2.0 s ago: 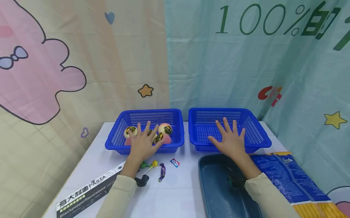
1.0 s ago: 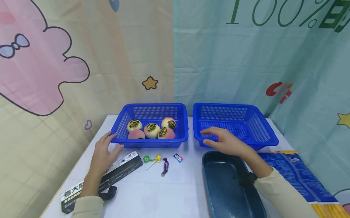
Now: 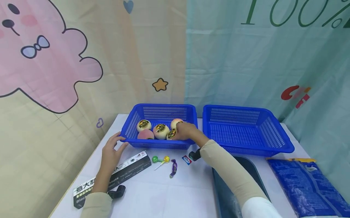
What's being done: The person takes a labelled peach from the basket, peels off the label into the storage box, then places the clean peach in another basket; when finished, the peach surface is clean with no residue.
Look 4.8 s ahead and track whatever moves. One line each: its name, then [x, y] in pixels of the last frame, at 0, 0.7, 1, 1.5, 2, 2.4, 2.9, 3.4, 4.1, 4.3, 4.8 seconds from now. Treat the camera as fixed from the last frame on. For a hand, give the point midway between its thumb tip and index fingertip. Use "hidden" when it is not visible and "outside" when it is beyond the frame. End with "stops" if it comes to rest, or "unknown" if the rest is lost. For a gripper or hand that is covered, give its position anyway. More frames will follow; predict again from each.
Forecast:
pink and cream peach: [173, 134] [195, 164] [194, 180] [194, 178] stops
round black and gold label: [171, 134] [194, 162] [193, 180] [192, 177] [195, 174] [194, 177] [194, 175] [195, 176] [230, 178] [225, 180] [221, 176]
left hand: [124, 142] [123, 142] [123, 142] [129, 143] [185, 175] [192, 176] stops
right hand: [173, 139] [193, 163] [193, 180] [195, 176] [200, 173] [202, 166] [198, 174] [198, 173] [231, 174] [226, 175] [222, 172]

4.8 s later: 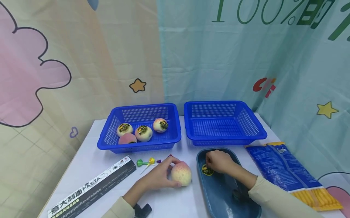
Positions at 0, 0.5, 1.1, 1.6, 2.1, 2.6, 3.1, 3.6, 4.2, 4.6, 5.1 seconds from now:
pink and cream peach: [181, 174] [181, 174] [181, 175] [188, 145] [198, 120] [202, 132] stops
left hand: [180, 174] [180, 174] [182, 174] [186, 144] [201, 119] [204, 131] [175, 130] [104, 139] [104, 142] stops
right hand: [207, 166] [213, 150] [255, 129] [256, 129] [256, 129] [256, 129] [258, 127] [244, 114] [181, 109] [139, 124] [125, 140]

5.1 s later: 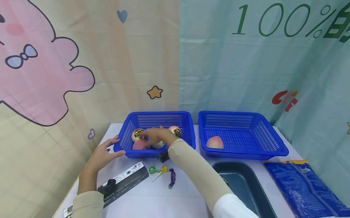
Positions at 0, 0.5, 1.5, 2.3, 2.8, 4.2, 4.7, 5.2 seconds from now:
pink and cream peach: [141, 145] [141, 144] [185, 167] [189, 184] [187, 179] [189, 182] stops
round black and gold label: hidden hidden [190, 173] [192, 188] [186, 173] [190, 182] [227, 156] [239, 179]
left hand: [120, 146] [120, 146] [120, 145] [124, 142] [173, 180] [189, 183] [187, 181] [187, 181]
right hand: [139, 144] [137, 144] [183, 164] [187, 180] [192, 170] [194, 180] [232, 157] [243, 177]

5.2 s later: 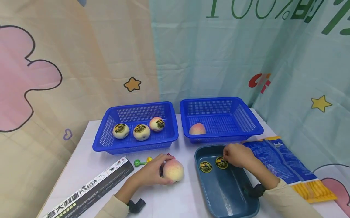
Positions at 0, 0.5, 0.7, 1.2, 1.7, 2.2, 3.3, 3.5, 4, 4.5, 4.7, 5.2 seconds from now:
pink and cream peach: [173, 171] [173, 172] [173, 172] [175, 170] [195, 109] [195, 114] [198, 120] stops
pink and cream peach: [157, 124] [157, 124] [157, 124] [157, 124] [157, 124] [157, 124] [157, 124] [157, 124] [157, 124] [157, 124] [157, 125] [161, 117]
round black and gold label: [160, 124] [160, 124] [160, 124] [160, 124] [160, 124] [160, 124] [160, 124] [160, 124] [160, 124] [162, 120] [163, 118] [165, 115]
left hand: [173, 171] [173, 171] [172, 171] [175, 169] [193, 109] [197, 113] [99, 144] [97, 146] stops
right hand: [226, 160] [228, 159] [227, 160] [245, 123] [250, 124] [251, 125] [231, 116] [206, 116] [156, 118] [153, 125] [152, 124] [158, 120]

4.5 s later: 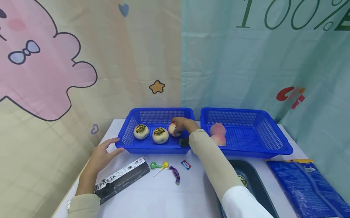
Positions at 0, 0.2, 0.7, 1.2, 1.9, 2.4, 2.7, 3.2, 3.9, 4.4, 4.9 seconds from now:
pink and cream peach: [175, 129] [175, 129] [180, 123] [197, 178] stops
round black and gold label: [181, 125] [182, 124] [184, 120] [200, 177] [197, 180] [198, 180] [193, 178] [196, 178] [196, 179] [224, 175] [225, 196]
left hand: [119, 144] [119, 144] [119, 144] [118, 145] [157, 165] [193, 183] [195, 180] stops
right hand: [171, 129] [171, 128] [177, 125] [192, 177] [191, 180] [194, 181] [196, 179] [200, 177] [201, 178] [228, 175] [231, 194]

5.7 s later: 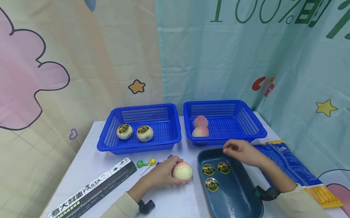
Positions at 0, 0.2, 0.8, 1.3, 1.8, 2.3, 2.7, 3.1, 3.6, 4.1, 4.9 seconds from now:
pink and cream peach: [182, 172] [182, 172] [202, 127] [218, 129] [217, 133] [217, 133] [217, 133] [217, 133] [217, 133] [217, 133] hidden
pink and cream peach: [145, 133] [145, 133] [145, 133] [145, 133] [145, 133] [145, 133] [145, 133] [145, 133] [145, 133] [145, 134] [156, 124]
left hand: [184, 174] [184, 173] [203, 128] [220, 131] [206, 130] [114, 146] [108, 148] [107, 150] stops
right hand: [224, 151] [252, 127] [259, 128] [259, 129] [260, 129] [215, 121] [166, 123] [150, 128] [143, 132] [143, 133] [156, 125]

